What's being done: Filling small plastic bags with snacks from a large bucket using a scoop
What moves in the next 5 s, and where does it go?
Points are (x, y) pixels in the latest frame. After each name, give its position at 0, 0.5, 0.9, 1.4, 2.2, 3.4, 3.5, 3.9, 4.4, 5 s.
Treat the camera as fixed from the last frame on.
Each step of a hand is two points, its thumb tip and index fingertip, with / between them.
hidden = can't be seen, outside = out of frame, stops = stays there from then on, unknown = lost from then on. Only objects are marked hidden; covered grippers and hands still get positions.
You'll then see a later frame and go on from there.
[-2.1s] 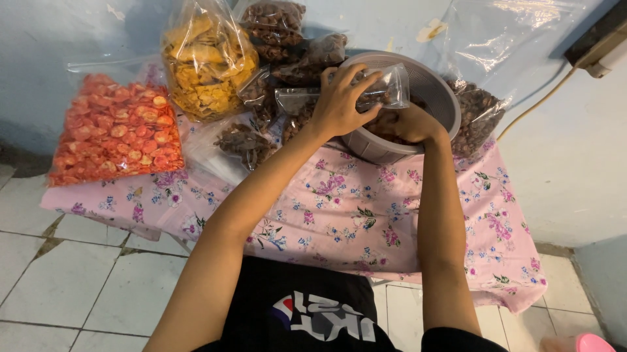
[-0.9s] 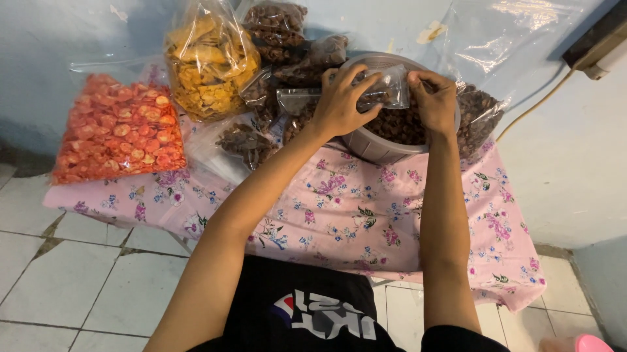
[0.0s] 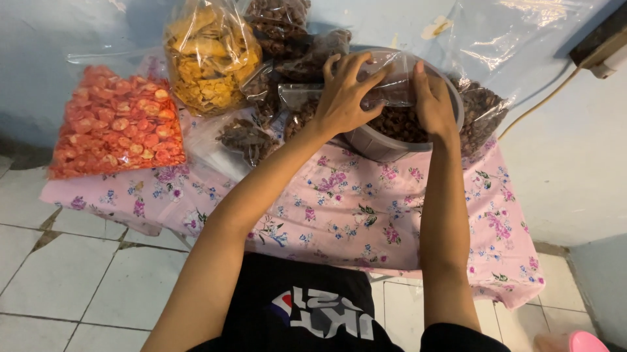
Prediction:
left hand: (385, 105)/(391, 66) (383, 102)/(392, 64) (383, 101)/(380, 56) (380, 101)/(378, 71) (383, 99)/(380, 72) (383, 101)/(387, 80) stops
right hand: (420, 65)/(401, 92) (432, 61)/(407, 87) (390, 138)/(397, 125) (384, 143)/(381, 132) (384, 144)/(380, 135) (387, 138)/(370, 137) (390, 136)/(371, 137) (389, 135)/(370, 136) (388, 137)/(372, 139) (384, 128)/(378, 129)

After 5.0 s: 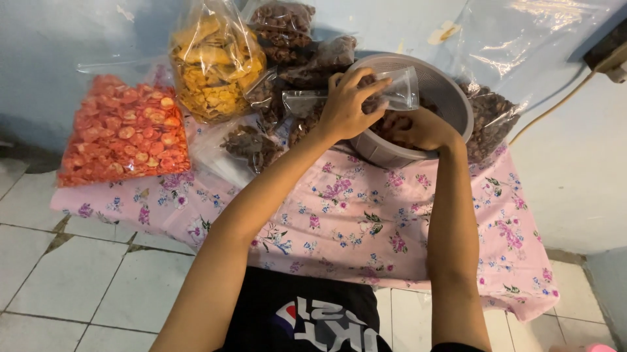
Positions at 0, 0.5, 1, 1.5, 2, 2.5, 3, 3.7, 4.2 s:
left hand: (387, 102)/(390, 82) (398, 117)/(395, 67) (404, 121)/(406, 72) (401, 125)/(401, 71) (403, 123)/(400, 83) (400, 120)/(404, 76) (396, 113)/(400, 72) (398, 114)/(393, 65) (389, 110)/(400, 72)
right hand: (389, 133)/(383, 135) (427, 82)/(432, 75) (421, 81)/(423, 72) (414, 91)/(420, 80) (407, 94)/(414, 84) (419, 99)/(425, 88) (433, 76)/(419, 95) (405, 95)/(392, 102) (398, 84)/(396, 111)

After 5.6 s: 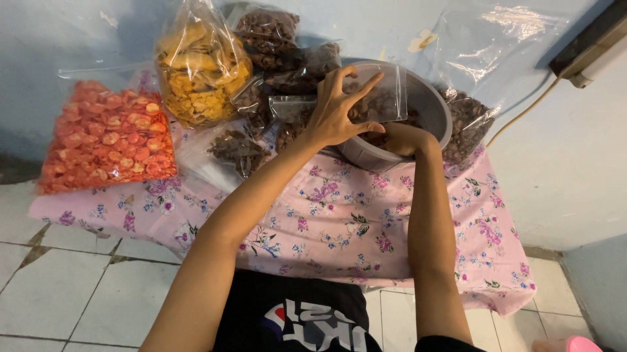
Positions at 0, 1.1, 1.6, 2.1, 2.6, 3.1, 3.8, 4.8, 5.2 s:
small clear zip bag of brown snacks: (375, 98) (374, 97) (374, 96) (375, 96) (376, 95) (382, 93) (389, 99) (376, 90) (378, 94)
left hand: (384, 133)/(381, 76) (381, 129)/(376, 77) (376, 122)/(376, 76) (367, 114)/(381, 78) (368, 114)/(381, 79) (370, 109)/(378, 66) (386, 121)/(383, 76) (381, 110)/(370, 63) (387, 116)/(369, 62)
right hand: (375, 149)/(369, 144) (408, 102)/(412, 88) (406, 94)/(413, 80) (404, 90)/(410, 80) (402, 91)/(409, 83) (417, 80)/(427, 80) (418, 78)/(417, 77) (377, 130)/(376, 131) (374, 144)/(365, 142)

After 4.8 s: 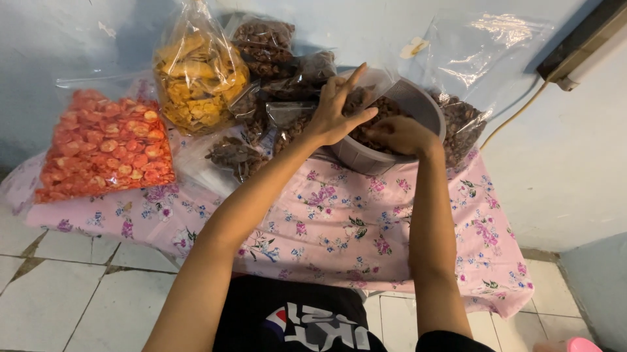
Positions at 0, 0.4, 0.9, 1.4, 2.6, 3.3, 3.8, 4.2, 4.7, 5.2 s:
small clear zip bag of brown snacks: (367, 93) (369, 96) (378, 99) (380, 99) (384, 106) stops
left hand: (373, 112)/(362, 67) (379, 118)/(360, 66) (385, 133)/(363, 76) (376, 125)/(366, 87) (383, 125)/(378, 85) stops
right hand: (369, 131)/(369, 133) (367, 146)/(359, 145) (365, 149)/(361, 145) (361, 149)/(358, 144) (363, 154)/(364, 150) (401, 103)/(402, 96) (415, 88)/(415, 85) (414, 87)/(415, 84) (414, 88)/(413, 86) (412, 97)/(411, 93)

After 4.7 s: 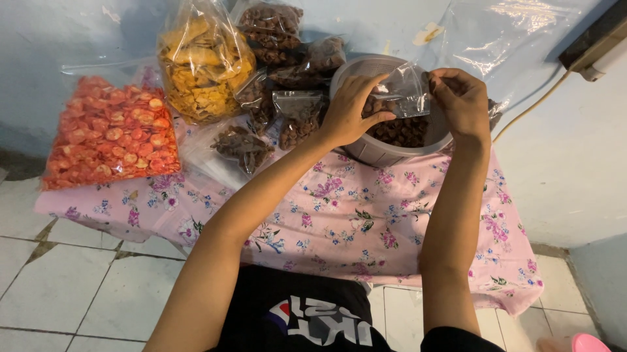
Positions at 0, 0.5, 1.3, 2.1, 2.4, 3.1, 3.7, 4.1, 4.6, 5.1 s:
left hand: (394, 115)/(387, 75) (395, 116)/(388, 74) (394, 121)/(388, 75) (381, 114)/(382, 77) (390, 115)/(385, 71) (385, 107)/(385, 78) (385, 108)/(385, 79) (385, 109)/(385, 80) (387, 109)/(385, 82) (389, 114)/(386, 77)
right hand: (431, 77)/(430, 75) (428, 86)/(428, 82) (441, 64)/(432, 91) (431, 74)/(416, 104) (436, 70)/(393, 95) (377, 139)/(381, 131) (383, 144)/(379, 134) (386, 146)/(386, 137) (385, 148)/(383, 144) (394, 140)/(379, 141)

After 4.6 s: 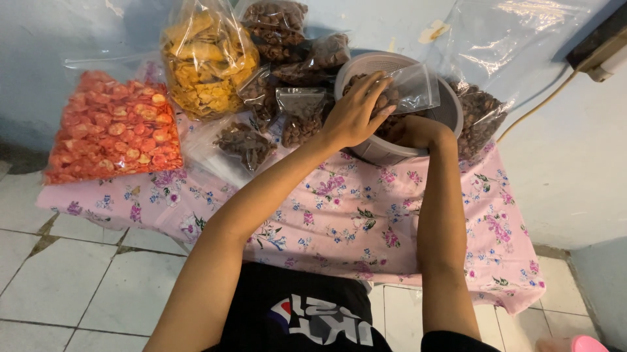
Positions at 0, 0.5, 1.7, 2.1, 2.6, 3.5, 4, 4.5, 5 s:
right hand: (388, 147)/(387, 142) (398, 139)/(382, 139) (384, 139)/(388, 137) (419, 94)/(421, 87) (443, 74)/(442, 76) (440, 70)/(441, 74) (438, 76)/(436, 81) (448, 69)/(434, 80) (418, 69)/(402, 90)

